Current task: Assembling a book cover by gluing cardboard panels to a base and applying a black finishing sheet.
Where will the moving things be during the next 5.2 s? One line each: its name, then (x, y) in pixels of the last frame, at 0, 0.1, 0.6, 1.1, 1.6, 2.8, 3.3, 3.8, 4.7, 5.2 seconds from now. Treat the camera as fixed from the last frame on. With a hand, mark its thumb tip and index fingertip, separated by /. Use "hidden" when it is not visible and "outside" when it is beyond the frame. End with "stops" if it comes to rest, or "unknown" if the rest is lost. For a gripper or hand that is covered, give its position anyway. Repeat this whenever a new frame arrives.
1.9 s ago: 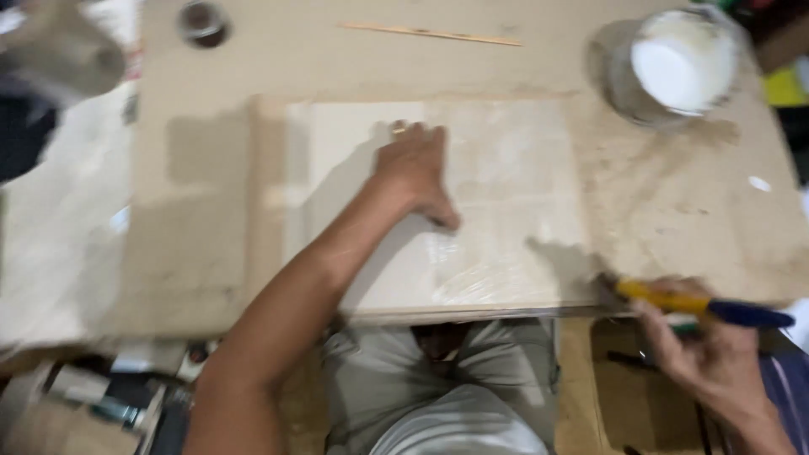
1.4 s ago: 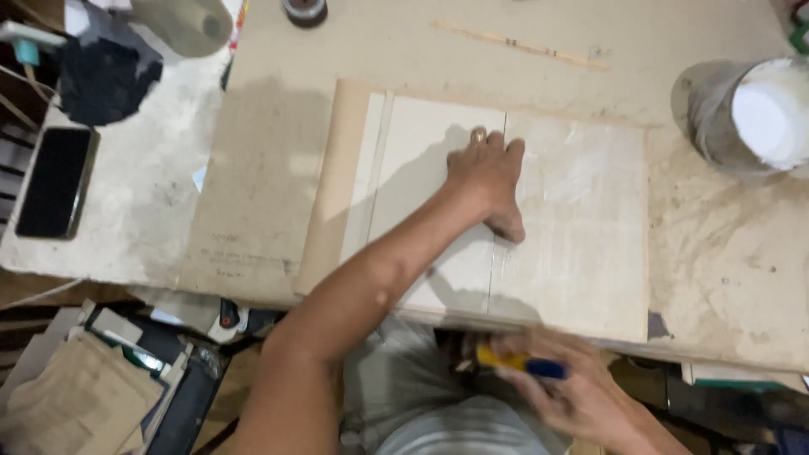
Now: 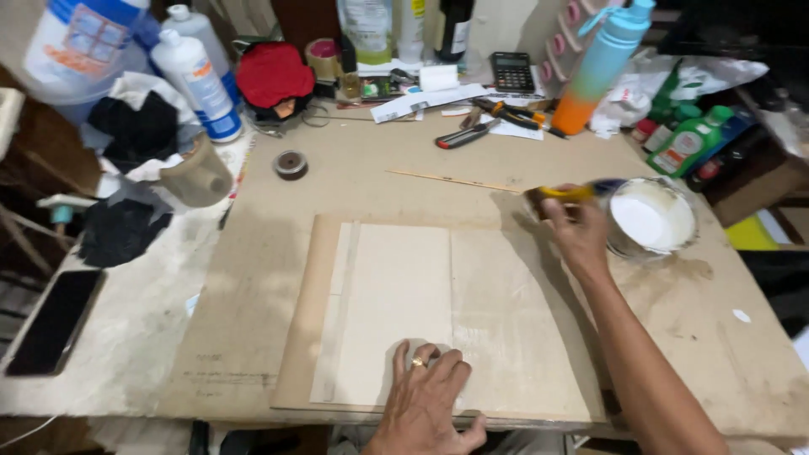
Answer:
paintbrush with yellow and blue handle: (569, 193) (654, 211) (692, 264) stops
cardboard panel: (518, 322) (518, 322) (518, 322) (518, 322) (572, 274) (518, 310) (587, 297) (748, 269) (543, 320) (517, 311)
left hand: (480, 416)/(464, 373) (479, 413)/(462, 373) (424, 343)/(426, 296) (434, 360)/(438, 308) (438, 361)/(435, 297) (438, 359)/(453, 284) (458, 308)/(463, 243) (574, 301)/(589, 286) (449, 343)/(446, 285) (455, 357)/(453, 288)
right hand: (557, 198)/(560, 188) (621, 205)/(622, 199) (625, 293)/(633, 292) (585, 293)/(582, 288) (640, 268)/(633, 262) (587, 308)/(585, 302) unknown

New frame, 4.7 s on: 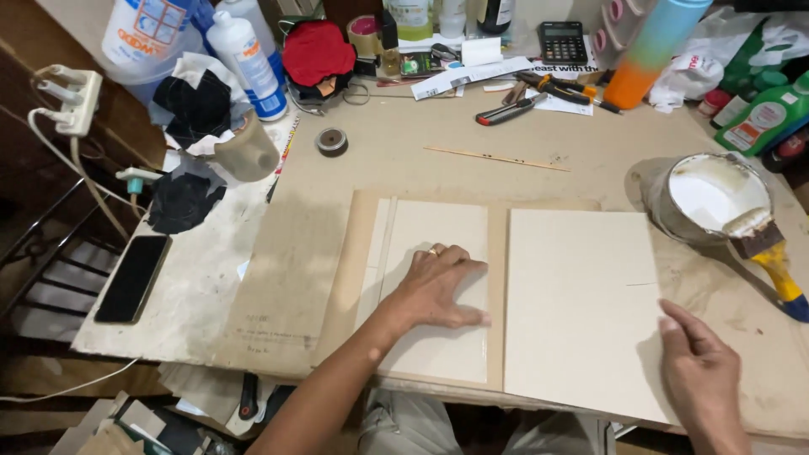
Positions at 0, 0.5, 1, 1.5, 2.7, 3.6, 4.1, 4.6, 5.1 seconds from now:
cardboard panel: (585, 306) (558, 297) (557, 295) (556, 294) (580, 297) (556, 329) (556, 329) hidden hidden
cardboard panel: (427, 286) (427, 286) (427, 286) (427, 286) (427, 286) (351, 292) (253, 269) stops
black cover sheet with tan backing: (497, 297) (497, 297) (497, 297) (497, 297) (497, 297) (497, 297) (497, 297) (491, 373) (474, 309)
left hand: (485, 322)/(485, 267) (490, 336)/(492, 271) (489, 339)/(490, 274) (490, 340)/(491, 275) (490, 338)/(494, 270) (338, 310)/(335, 278) (343, 342)/(330, 300) (299, 429)/(308, 374) (345, 216)/(329, 180)
right hand: (669, 324)/(664, 304) (634, 312)/(629, 295) (628, 311)/(631, 297) (611, 313)/(630, 297) (524, 330)/(528, 296) (582, 426)/(609, 374) (613, 426)/(614, 400) (780, 402)/(767, 361) (629, 225)/(635, 218)

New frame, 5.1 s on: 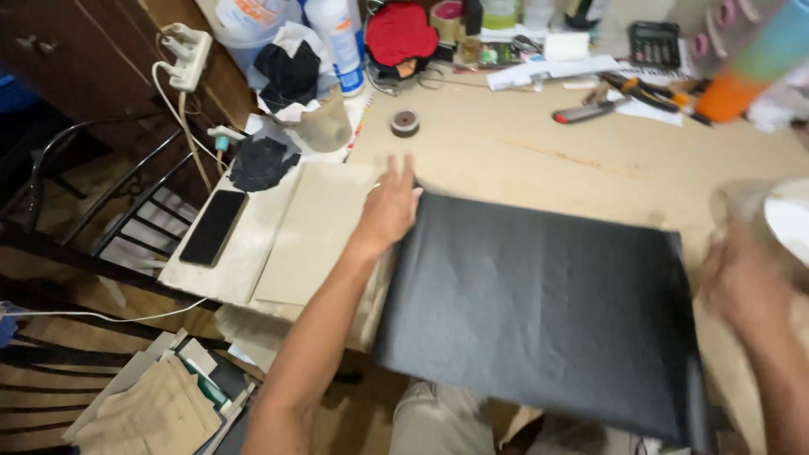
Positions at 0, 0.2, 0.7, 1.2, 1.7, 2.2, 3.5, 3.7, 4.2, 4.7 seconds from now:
red, black and light blue cloth pad: (401, 32) (401, 32) (408, 31) (682, 140) (739, 380) (599, 365) (539, 300) (629, 214) (535, 335) (657, 320)
left hand: (419, 193)/(410, 157) (426, 133)/(429, 120) (395, 69)/(397, 58) (629, 131)/(652, 108) (664, 345)/(668, 302) (519, 368)/(487, 291) (495, 334)/(480, 281) (496, 341)/(478, 285) (496, 337)/(482, 284) (505, 338)/(491, 288)
right hand: (718, 240)/(724, 234) (636, 279)/(646, 260) (633, 271)/(645, 257) (686, 287)/(682, 277) (802, 368)/(750, 335) (575, 391)/(577, 357) (536, 319)/(552, 309) (602, 237)/(621, 245) (538, 352)/(549, 344) (611, 340)/(627, 352)

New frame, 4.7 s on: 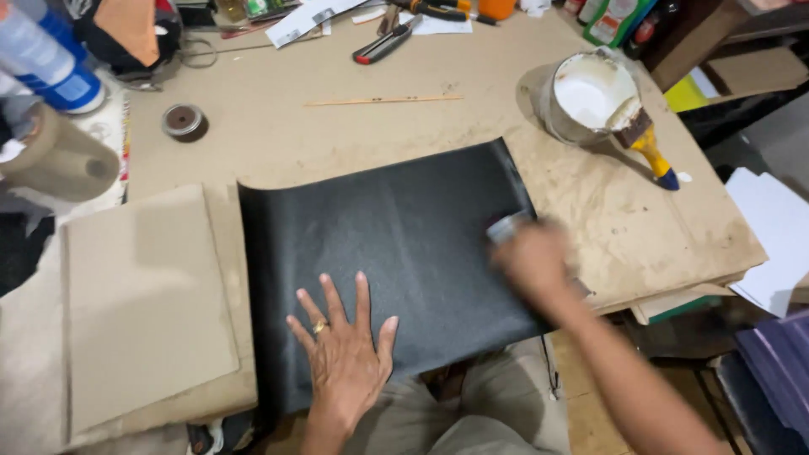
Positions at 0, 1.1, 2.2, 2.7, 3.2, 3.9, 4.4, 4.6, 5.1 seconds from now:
red, black and light blue cloth pad: (512, 233) (513, 170) (498, 303) (500, 245) (517, 215) (436, 245) (449, 316) (483, 175) (604, 220)
left hand: (391, 320)/(357, 277) (470, 363)/(423, 276) (459, 352)/(468, 332) (437, 329)/(413, 272) (438, 335)/(410, 266) (418, 342)/(369, 258) (409, 342)/(347, 254) (402, 339)/(349, 254) (412, 354)/(348, 255)
right hand: (486, 264)/(502, 267) (498, 209)/(517, 204) (482, 325)/(494, 321) (497, 272)/(499, 256) (505, 241)/(511, 224) (436, 272)/(444, 260) (451, 330)/(461, 315) (473, 195)/(496, 197) (566, 228)/(588, 248)

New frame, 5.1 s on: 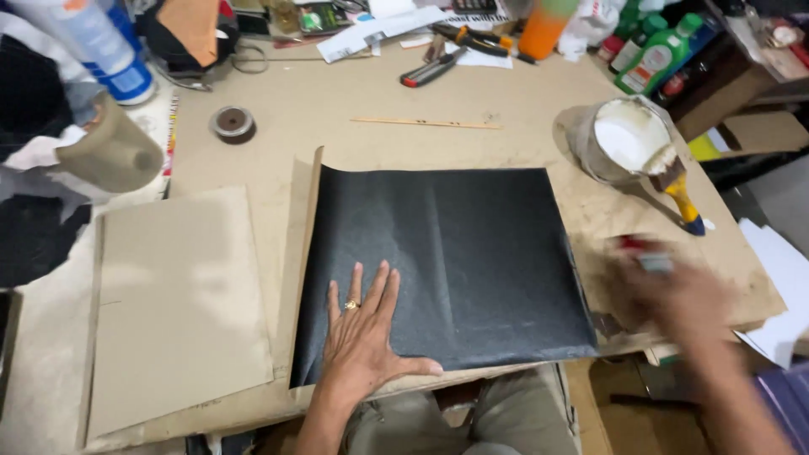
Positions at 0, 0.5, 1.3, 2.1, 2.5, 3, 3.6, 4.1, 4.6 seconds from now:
red, black and light blue cloth pad: (645, 258) (693, 271) stops
small wooden smoothing stick: hidden (434, 38) hidden (510, 323) (453, 258) (447, 227) (483, 352) (500, 283) (515, 221)
left hand: (442, 373)/(395, 268) (435, 336)/(395, 265) (405, 304)/(394, 270) (473, 358)/(416, 272) (472, 365)/(415, 271) (471, 366)/(415, 269) (462, 355)/(416, 280) (469, 366)/(421, 276) (468, 362)/(421, 274)
right hand: (604, 261)/(622, 282) (627, 219)/(622, 225) (430, 53)/(436, 38) (529, 314)/(515, 312) (482, 268)/(457, 256) (468, 232)/(456, 232) (527, 362)/(493, 339) (529, 307)/(506, 296) (530, 253)/(508, 241)

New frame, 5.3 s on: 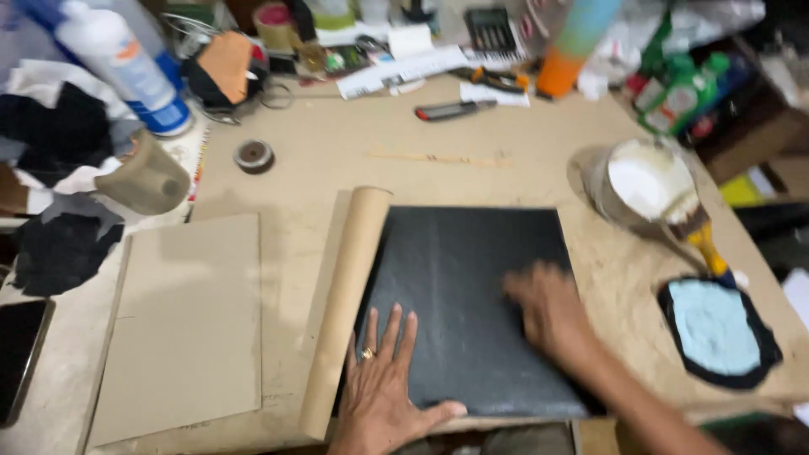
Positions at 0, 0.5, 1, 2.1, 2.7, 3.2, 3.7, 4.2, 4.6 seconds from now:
small wooden smoothing stick: (509, 288) (499, 283) (489, 278) (527, 213) (537, 327) (531, 210) (577, 372) (514, 314) (503, 324)
left hand: (464, 408)/(410, 313) (461, 409)/(407, 311) (465, 408)/(408, 311) (477, 411)/(423, 313) (480, 420)/(425, 318) (475, 407)/(420, 308) (470, 411)/(417, 313) (476, 408)/(421, 310) (474, 406)/(418, 309)
right hand: (530, 302)/(506, 288) (480, 326)/(462, 316) (504, 275)/(484, 278) (543, 228)/(531, 216) (557, 348)/(538, 330) (553, 222)/(529, 210) (607, 376)/(567, 372) (548, 328)/(514, 316) (533, 322)/(502, 311)

